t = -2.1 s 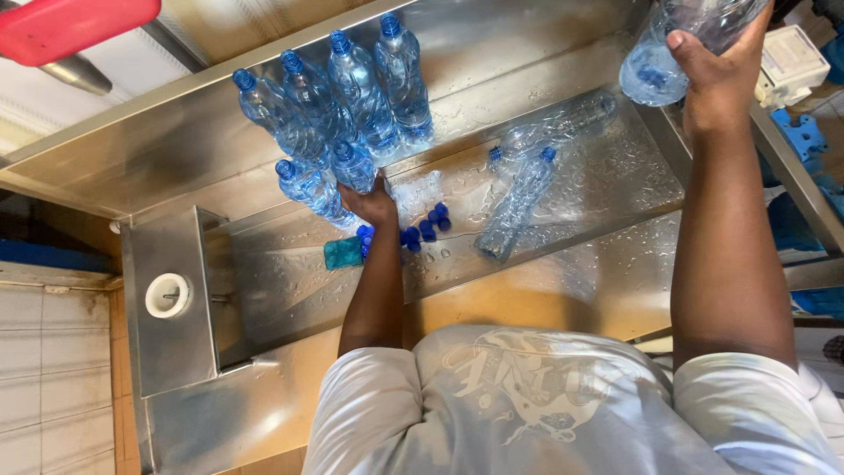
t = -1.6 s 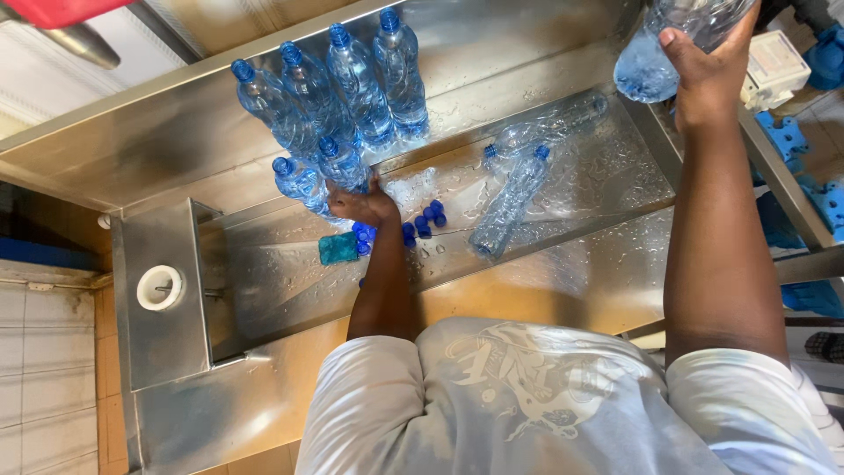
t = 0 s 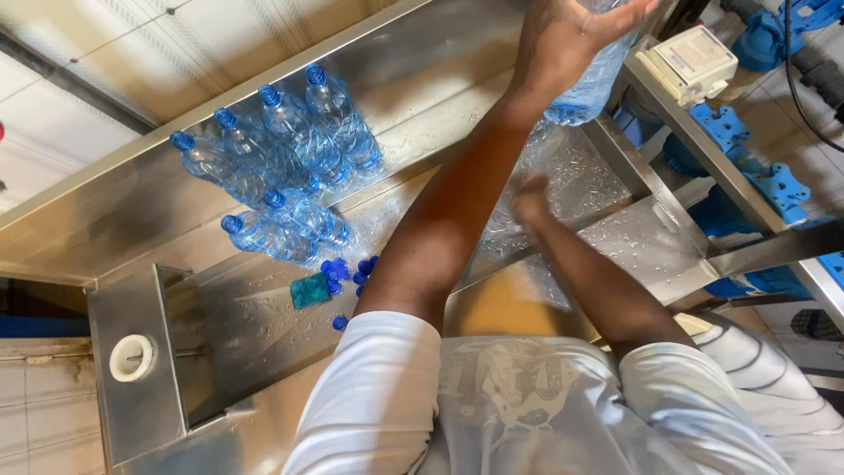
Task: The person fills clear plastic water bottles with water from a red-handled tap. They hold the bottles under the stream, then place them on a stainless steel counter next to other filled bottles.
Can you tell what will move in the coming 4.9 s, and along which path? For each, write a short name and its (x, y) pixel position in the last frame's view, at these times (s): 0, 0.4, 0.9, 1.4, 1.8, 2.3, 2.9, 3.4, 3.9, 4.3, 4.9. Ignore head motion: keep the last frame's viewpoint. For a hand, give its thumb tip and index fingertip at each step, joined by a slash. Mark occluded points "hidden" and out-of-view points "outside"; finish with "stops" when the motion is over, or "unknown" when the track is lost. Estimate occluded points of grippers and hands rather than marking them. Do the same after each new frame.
clear plastic bottle with blue neck: (593, 53) (600, 22) (597, 16) outside outside outside outside stops
clear plastic bottle with blue neck: hidden (504, 215) (649, 209) (658, 196) (641, 189) (638, 190) (640, 190) (641, 193) (642, 195) (643, 194) (637, 188)
left hand: (666, 4)/outside outside outside outside outside outside stops
right hand: (547, 157)/(514, 186) (480, 196)/(518, 177) (592, 217)/(651, 186) (589, 194)/(656, 162) (580, 191)/(637, 158) (578, 191)/(631, 159) (580, 191)/(635, 160) (578, 192)/(643, 157) stops

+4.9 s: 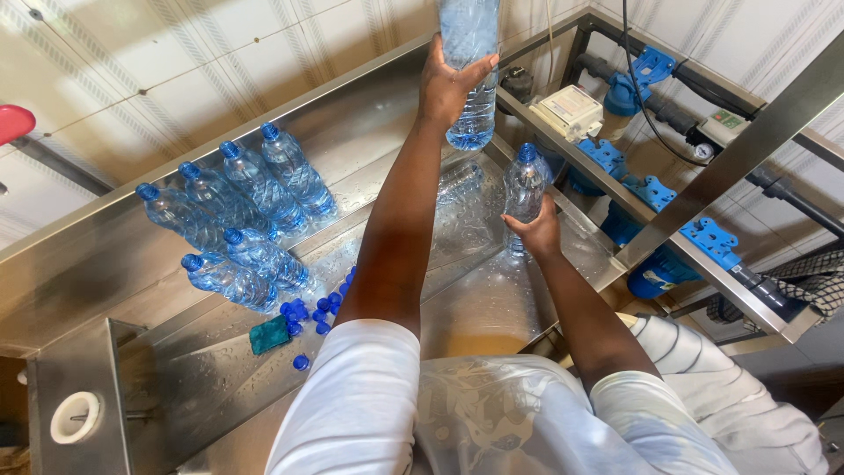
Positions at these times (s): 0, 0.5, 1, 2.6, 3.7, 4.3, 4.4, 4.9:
clear plastic bottle with blue neck: (470, 62) (469, 62) (469, 62) (472, 52) (308, 229) (304, 242) stops
clear plastic bottle with blue neck: (525, 195) (525, 196) (525, 196) (547, 25) hidden hidden hidden (473, 104)
left hand: (514, 42)/(462, 16) (515, 43)/(465, 14) (516, 44)/(465, 15) (514, 43)/(467, 19) (317, 225)/(279, 223) (333, 240)/(275, 250) (329, 237)/(273, 257) (364, 249)/(363, 253)
right hand: (495, 213)/(541, 185) (495, 212)/(537, 184) (496, 215)/(535, 182) (519, 76)/(567, 10) unknown

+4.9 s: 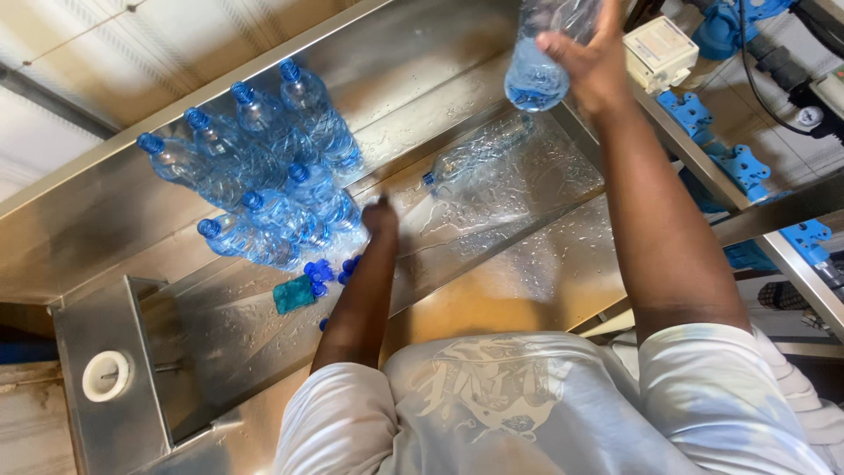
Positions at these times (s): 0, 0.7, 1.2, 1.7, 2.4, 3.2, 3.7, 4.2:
clear plastic bottle with blue neck: (550, 42) (559, 29) outside outside outside stops
clear plastic bottle with blue neck: (480, 153) (480, 153) (507, 160) (584, 156) (595, 172) (591, 165) stops
left hand: (390, 203)/(388, 207) outside outside outside outside outside outside outside
right hand: (518, 30)/outside (558, 61)/(523, 39) (483, 173)/(471, 148) (547, 167)/(591, 134) (556, 186)/(609, 146) (552, 179)/(605, 146) (552, 180)/(605, 143) (551, 178)/(596, 144)

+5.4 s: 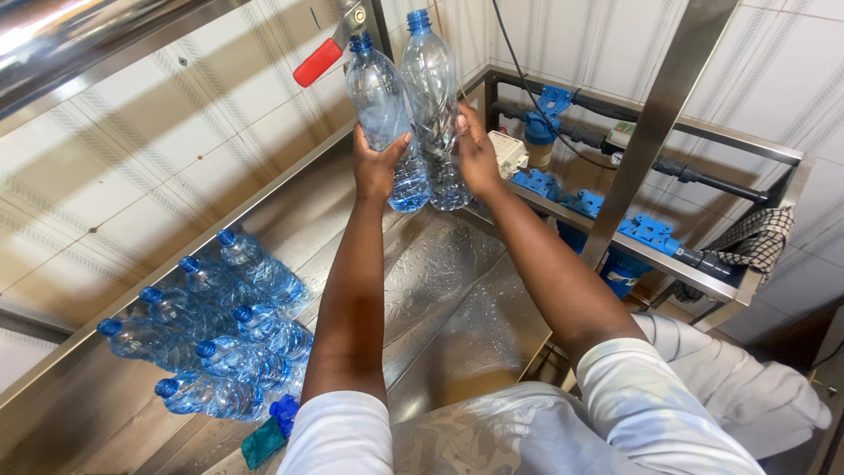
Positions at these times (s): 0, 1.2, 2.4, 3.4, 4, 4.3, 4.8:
clear plastic bottle with blue neck: (386, 123) (381, 128) (384, 126) (379, 133) (311, 286) (292, 297) (291, 300)
clear plastic bottle with blue neck: (435, 112) (435, 114) (441, 117) (449, 106) (395, 151) (397, 150) (396, 129)
left hand: (430, 116)/(387, 100) (427, 116)/(378, 92) (433, 119)/(383, 97) (423, 134)/(367, 121) (341, 276)/(287, 288) (319, 285)/(264, 306) (358, 227)/(311, 248)
right hand: (455, 111)/(444, 93) (409, 165)/(452, 100) (412, 174)/(457, 101) (449, 155)/(467, 84) (368, 169)/(399, 115) (375, 179)/(402, 121) (365, 168)/(396, 116)

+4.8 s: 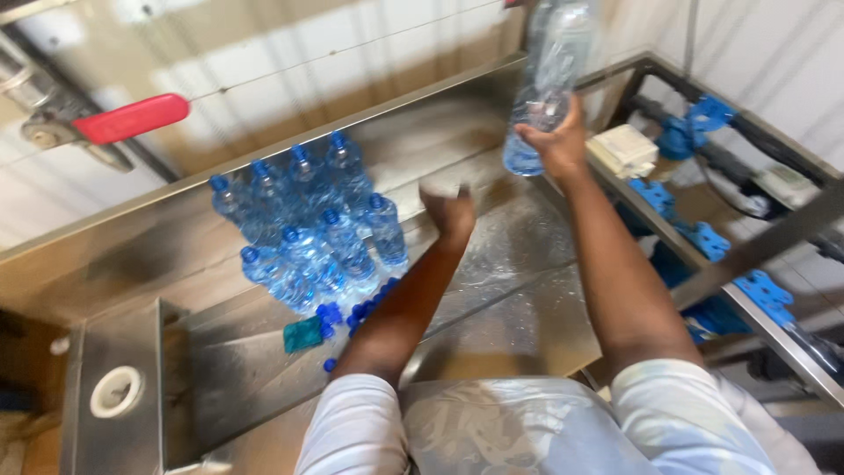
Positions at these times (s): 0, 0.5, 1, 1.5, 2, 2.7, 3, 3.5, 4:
left hand: (463, 173)/(408, 177) outside/(560, 8) outside outside unknown

